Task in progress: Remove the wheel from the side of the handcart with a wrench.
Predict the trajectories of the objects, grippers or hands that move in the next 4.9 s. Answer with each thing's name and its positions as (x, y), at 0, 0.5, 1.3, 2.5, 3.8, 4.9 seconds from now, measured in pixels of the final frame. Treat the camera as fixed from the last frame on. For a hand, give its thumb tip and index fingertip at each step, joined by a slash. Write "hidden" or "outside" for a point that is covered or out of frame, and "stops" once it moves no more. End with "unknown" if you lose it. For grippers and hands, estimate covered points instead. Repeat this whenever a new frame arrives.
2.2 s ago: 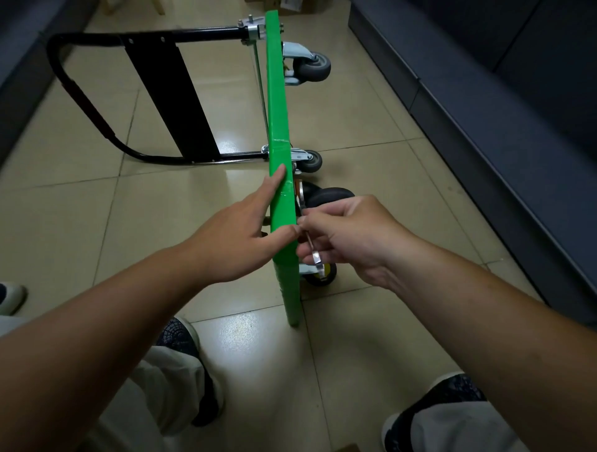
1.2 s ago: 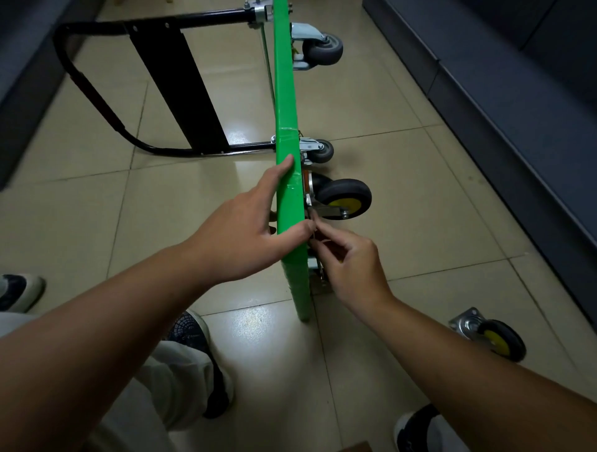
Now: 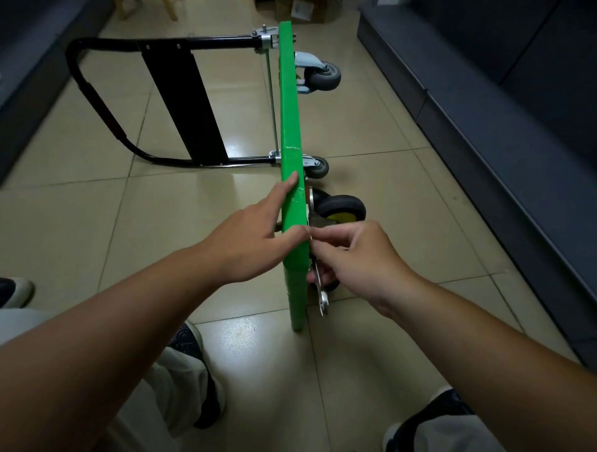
silver open-end wrench: (316, 268) (314, 265) (336, 251) (361, 275) (351, 306) hidden
left hand: (312, 226)/(302, 167) (319, 234)/(302, 169) (316, 231)/(300, 168) (319, 237)/(300, 169) (322, 242)/(302, 170) (317, 235)/(302, 170)
right hand: (312, 242)/(301, 233) (310, 250)/(304, 226) (325, 230)/(313, 231) (354, 257)/(346, 265) (341, 303)/(337, 301) (308, 252)/(302, 238)

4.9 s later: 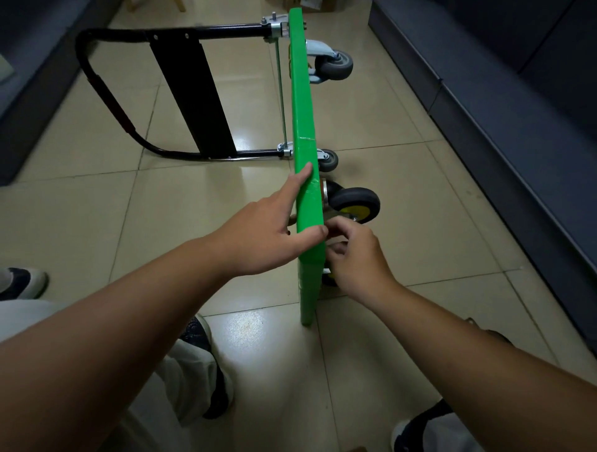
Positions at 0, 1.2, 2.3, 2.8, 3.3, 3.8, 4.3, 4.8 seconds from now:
silver open-end wrench: hidden (338, 247) (368, 249) (333, 258) (332, 257) (387, 266) (371, 235) (345, 255)
left hand: (330, 227)/(315, 160) (314, 214)/(314, 160) (338, 239)/(317, 161) (330, 227)/(317, 159) (336, 236)/(319, 160) stops
right hand: (319, 245)/(313, 231) (328, 226)/(322, 220) (355, 222)/(351, 222) (325, 227)/(320, 229) (324, 247)/(329, 238) (375, 253)/(374, 259) (357, 205)/(348, 211) (333, 231)/(329, 229)

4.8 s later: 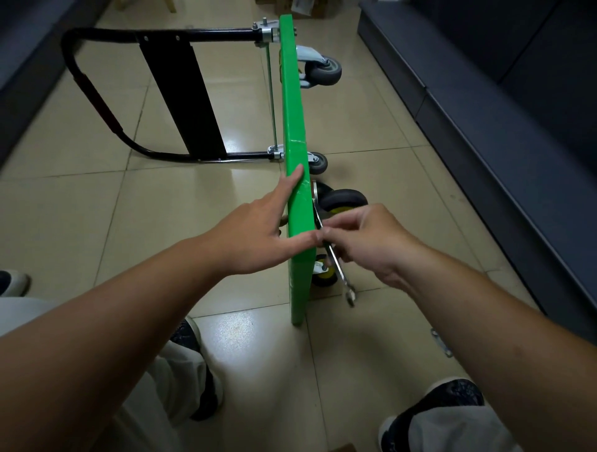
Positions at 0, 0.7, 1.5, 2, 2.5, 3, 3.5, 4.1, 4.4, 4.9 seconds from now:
silver open-end wrench: (333, 254) (381, 342) (344, 238) (322, 259) (363, 304) (335, 237) (317, 263) (373, 293) (353, 238) (325, 247)
right hand: (322, 230)/(318, 229) (354, 323)/(366, 339) (329, 216)/(321, 222) (316, 241)/(312, 221) (346, 285)/(344, 297) (327, 219)/(316, 228) (311, 236)/(306, 223) (359, 279)/(356, 286) (342, 218)/(339, 220) (315, 222)/(309, 222)

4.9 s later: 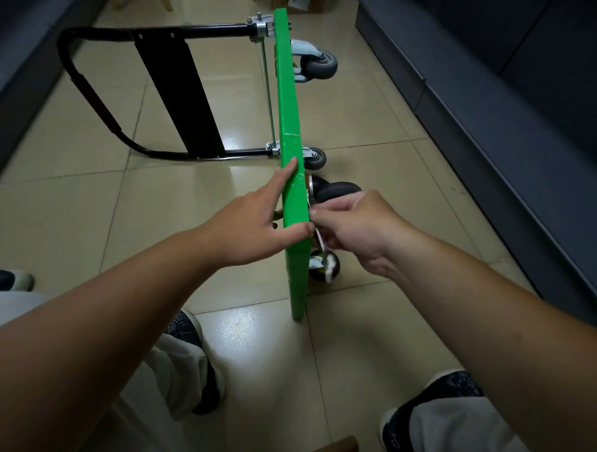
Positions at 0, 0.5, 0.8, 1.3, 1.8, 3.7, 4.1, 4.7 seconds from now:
silver open-end wrench: (320, 240) (318, 253) (364, 293) (324, 225) (314, 247) hidden (337, 348) (337, 348)
green handcart with black handle: (291, 144) (292, 144) (290, 143) (288, 144) (290, 145) (288, 138) (270, 140) (247, 141)
left hand: (319, 227)/(302, 155) (319, 227)/(303, 155) (316, 224)/(301, 154) (319, 228)/(300, 155) (319, 226)/(300, 156) (318, 234)/(291, 158) (287, 236)/(271, 158) (245, 230)/(244, 153)
right hand: (310, 214)/(304, 215) (311, 240)/(308, 224) (354, 278)/(349, 283) (317, 207)/(308, 211) (310, 235)/(310, 214) unknown

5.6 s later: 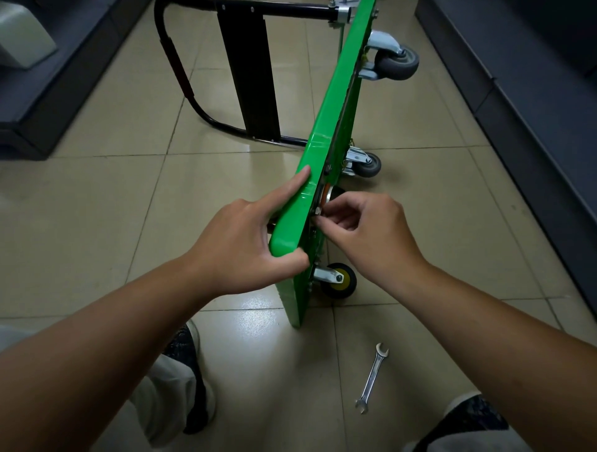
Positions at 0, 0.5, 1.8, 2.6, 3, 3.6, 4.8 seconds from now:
green handcart with black handle: (320, 149) (322, 150) (324, 149) (324, 151) (324, 152) (328, 151) (334, 158)
small metal nut: (318, 212) (319, 211) (320, 212) (321, 212) (322, 213) (349, 256) (351, 353)
left hand: (305, 249)/(309, 161) (307, 249)/(311, 161) (307, 249)/(313, 161) (308, 249)/(312, 163) (310, 249)/(313, 162) (318, 249)/(319, 163) (323, 240)/(311, 180)
right hand: (315, 221)/(320, 215) (317, 220)/(323, 210) (316, 221)/(323, 211) (317, 217)/(319, 207) (317, 221)/(324, 212) (345, 269)/(350, 258) (369, 356)/(382, 353)

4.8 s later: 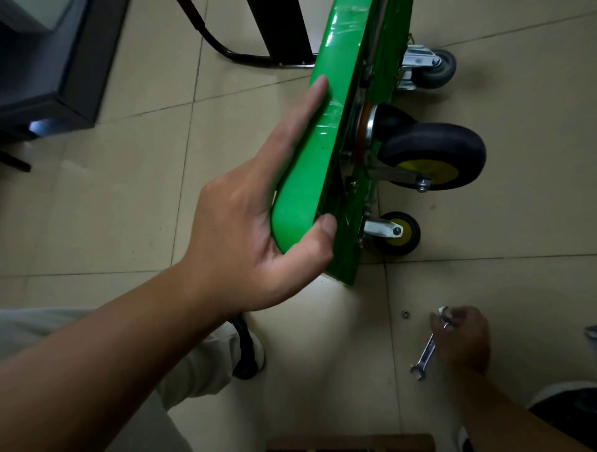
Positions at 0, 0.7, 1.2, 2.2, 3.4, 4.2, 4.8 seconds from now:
silver open-end wrench: (431, 344) (485, 270) (519, 327) (418, 355) (417, 334) (415, 317) (413, 284)
green handcart with black handle: (345, 47) (355, 21) (401, 54) (405, 52) (410, 46) stops
left hand: (332, 206)/(315, 101) (336, 224)/(331, 74) (428, 324)/(388, 103) (402, 263)/(398, 78) (442, 299)/(405, 76) (443, 297)/(401, 80) (445, 301)/(400, 82)
right hand: (429, 321)/(446, 319) (472, 272)/(481, 285) (484, 289)/(468, 289) (400, 271)/(373, 245) (409, 272)/(383, 235) (417, 254)/(388, 280) (406, 271)/(414, 252)

